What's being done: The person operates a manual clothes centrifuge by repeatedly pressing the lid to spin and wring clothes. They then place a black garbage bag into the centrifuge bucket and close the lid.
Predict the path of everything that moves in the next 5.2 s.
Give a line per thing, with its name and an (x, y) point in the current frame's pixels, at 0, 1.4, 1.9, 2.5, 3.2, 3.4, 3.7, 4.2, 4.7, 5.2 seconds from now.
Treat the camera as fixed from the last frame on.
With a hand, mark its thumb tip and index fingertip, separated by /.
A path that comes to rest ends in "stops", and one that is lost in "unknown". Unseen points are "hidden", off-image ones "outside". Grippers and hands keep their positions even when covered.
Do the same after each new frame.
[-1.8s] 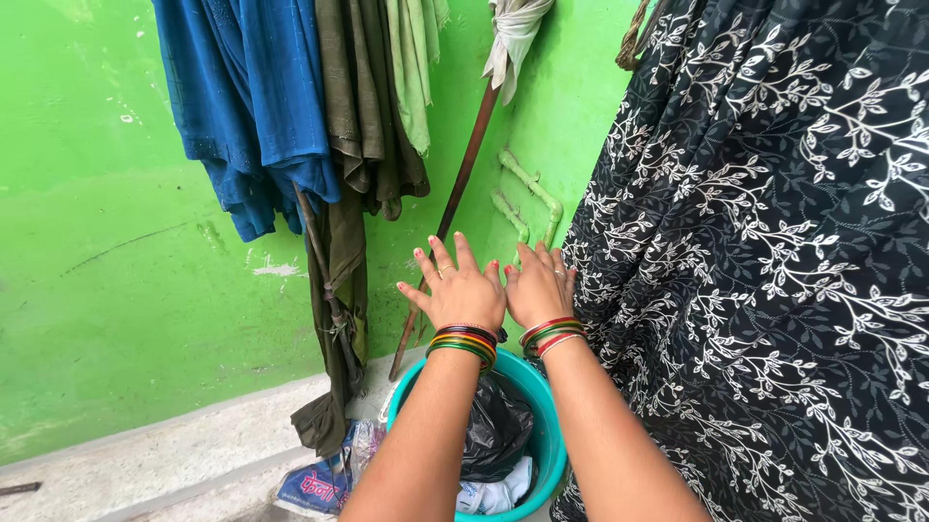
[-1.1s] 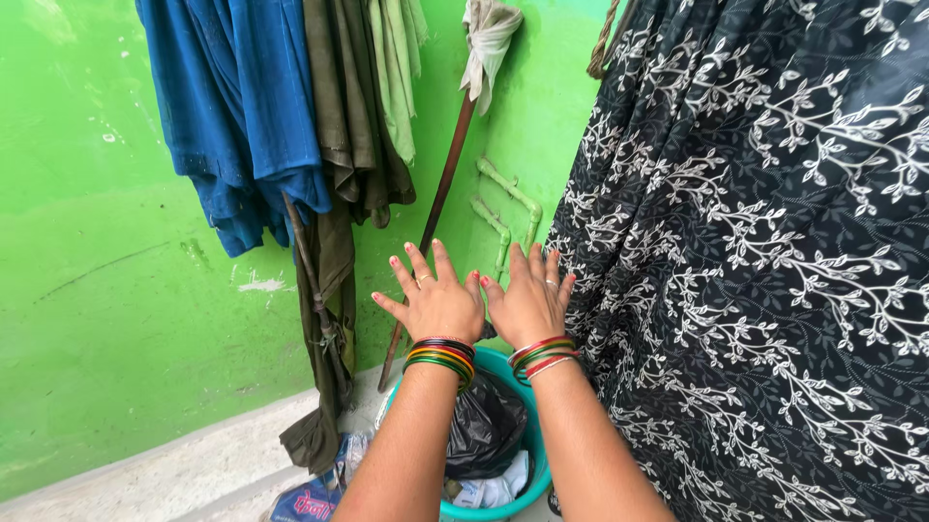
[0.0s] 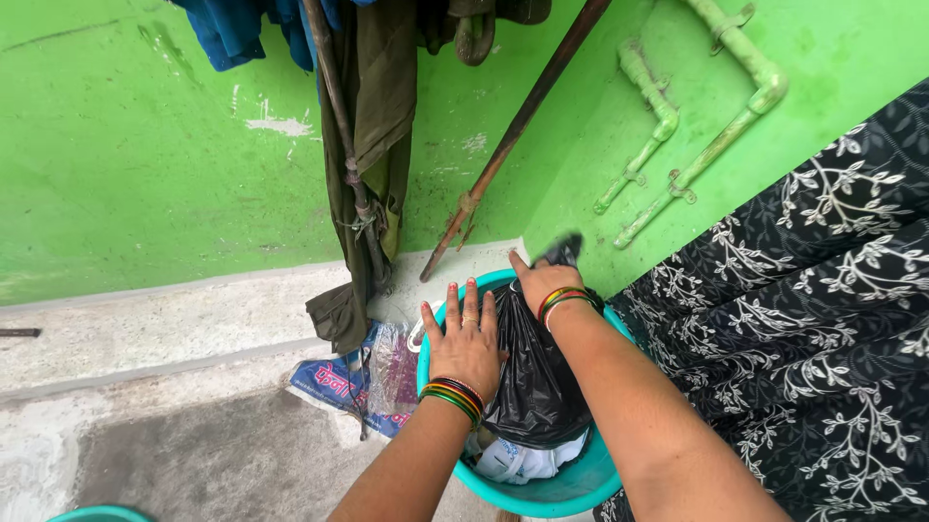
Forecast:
black garbage bag: (533, 370) (524, 357) (543, 338) stops
left hand: (502, 354)/(484, 289) (495, 396)/(495, 350) (549, 353)/(524, 286) (715, 220)/(594, 100) unknown
right hand: (535, 280)/(515, 253) (513, 417)/(536, 358) (557, 354)/(583, 320) (714, 245)/(798, 173) unknown

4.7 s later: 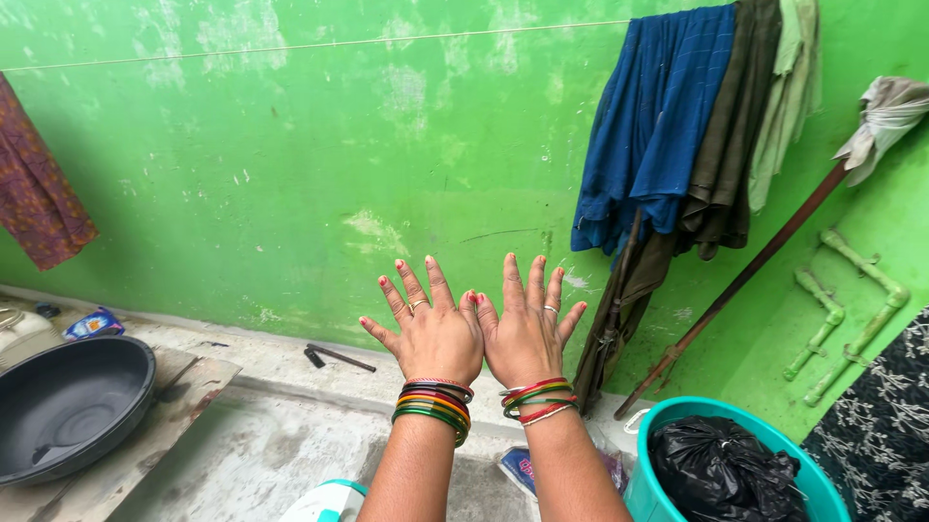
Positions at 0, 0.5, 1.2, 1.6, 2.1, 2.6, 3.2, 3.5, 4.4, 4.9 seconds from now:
white and teal swing lid: (328, 506) (328, 506) (328, 506) (328, 506) (328, 506) (328, 506) (306, 494) (313, 502) (297, 423) (299, 385)
left hand: (468, 297)/(425, 262) (395, 323)/(358, 297) (353, 408)/(325, 379) (323, 461)/(292, 440) outside outside outside outside outside (276, 480)/(208, 474)
right hand: (476, 299)/(514, 258) (404, 326)/(428, 285) (361, 404)/(357, 362) (347, 446)/(339, 412) (357, 499)/(347, 472) outside/(362, 506) outside/(373, 513) outside/(380, 502) (374, 423)/(399, 391) (374, 343)/(387, 324)

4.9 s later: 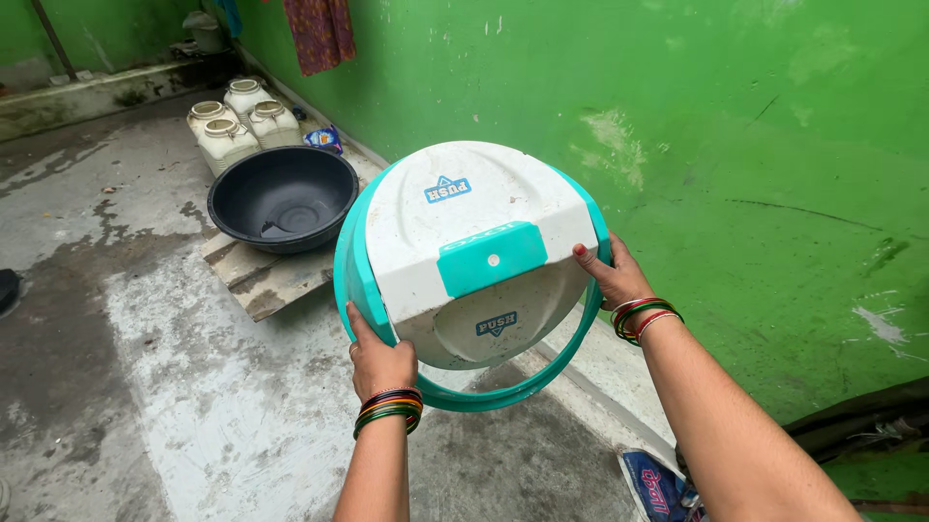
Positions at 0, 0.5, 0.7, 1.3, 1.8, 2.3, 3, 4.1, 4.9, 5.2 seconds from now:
white and teal swing lid: (476, 267) (552, 203) (616, 180) (893, 199) outside outside outside outside outside outside
left hand: (401, 345)/(342, 301) (449, 300)/(363, 226) (493, 277)/(411, 184) (675, 306)/(597, 155) outside outside outside outside outside outside
right hand: (575, 246)/(593, 227) (750, 189)/(751, 181) (895, 177)/(867, 175) outside unknown

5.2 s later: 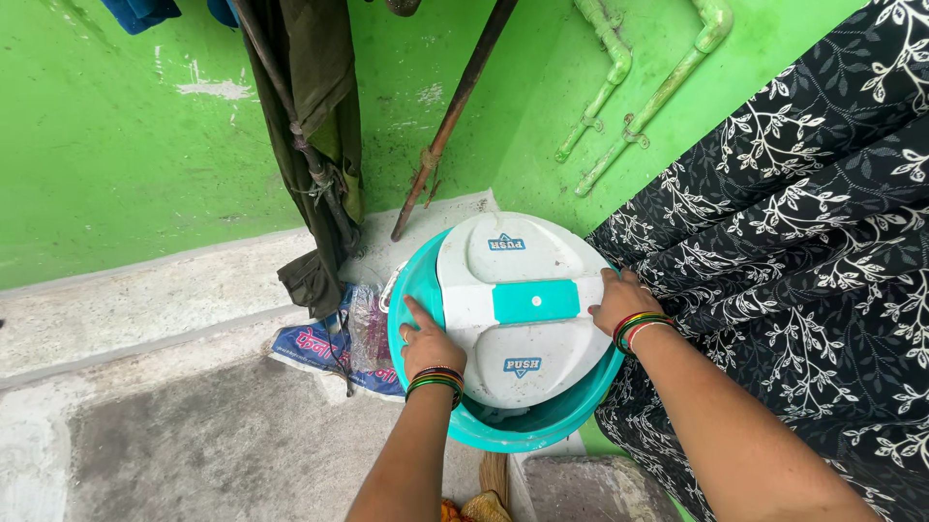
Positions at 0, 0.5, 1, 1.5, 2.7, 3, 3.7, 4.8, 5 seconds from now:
left hand: (444, 348)/(402, 296) (449, 354)/(425, 283) (441, 359)/(419, 287) (439, 355)/(422, 281) (438, 349)/(424, 282) (426, 359)/(406, 294) (439, 367)/(402, 328) (458, 343)/(457, 282) (456, 348)/(456, 283)
right hand: (594, 312)/(608, 269) (614, 303)/(618, 275) (616, 294)/(612, 295) (614, 292)/(610, 296) (622, 305)/(620, 309) (575, 317)/(590, 282) (444, 320)/(427, 299) (598, 324)/(604, 276) (596, 325)/(605, 276)

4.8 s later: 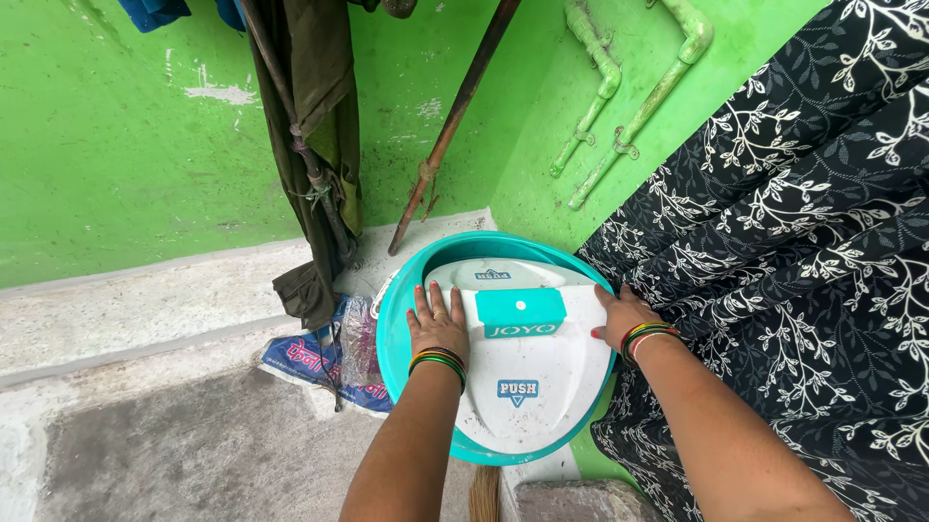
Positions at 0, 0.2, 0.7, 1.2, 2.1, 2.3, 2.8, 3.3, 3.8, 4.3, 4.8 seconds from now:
white and teal swing lid: (508, 336) (509, 337) (515, 338) (516, 340) (511, 352) (511, 353) (527, 353) stops
left hand: (452, 349)/(452, 287) (449, 353)/(451, 288) (448, 353)/(458, 288) (423, 362)/(432, 307) (447, 440)/(393, 414) (447, 443)/(393, 417) (482, 383)/(476, 328) (668, 244)/(625, 108) unknown
right hand: (595, 333)/(601, 285) (593, 334)/(602, 285) (607, 312)/(613, 287) (607, 345)/(614, 299) (573, 436)/(621, 401) (571, 441)/(622, 401) (589, 395)/(597, 356) (675, 247)/(729, 126) unknown

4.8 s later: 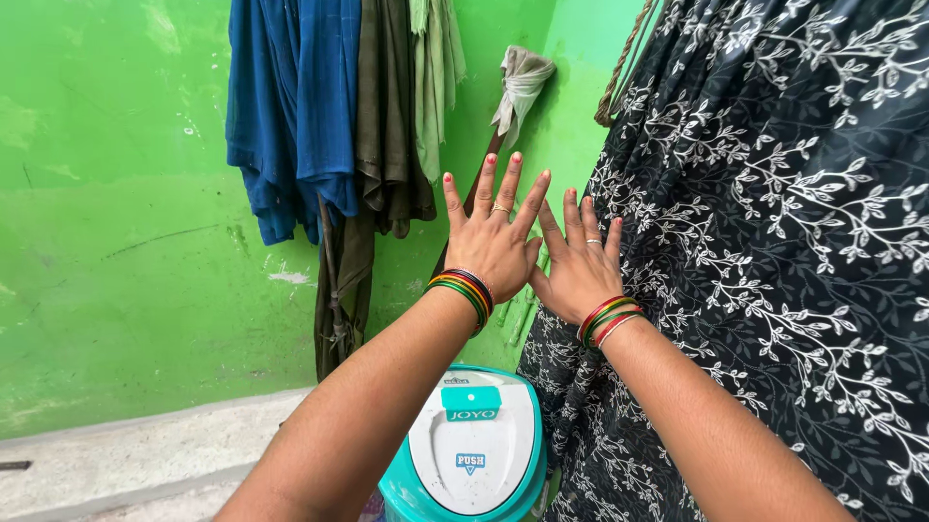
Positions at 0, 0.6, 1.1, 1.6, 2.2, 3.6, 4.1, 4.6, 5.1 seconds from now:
left hand: (534, 239)/(544, 171) (449, 336)/(438, 297) (408, 411)/(407, 384) (409, 426)/(406, 404) (411, 448)/(404, 406) (461, 447)/(466, 397) (463, 439)/(468, 396) (425, 398)/(407, 386) (414, 399)/(402, 390)
right hand: (529, 263)/(543, 198) (470, 339)/(482, 293) (425, 420)/(418, 378) (411, 416)/(402, 405) (408, 417)/(405, 406) (504, 421)/(505, 411) (504, 415)/(506, 413) (466, 393)/(466, 378) (423, 407)/(416, 394)

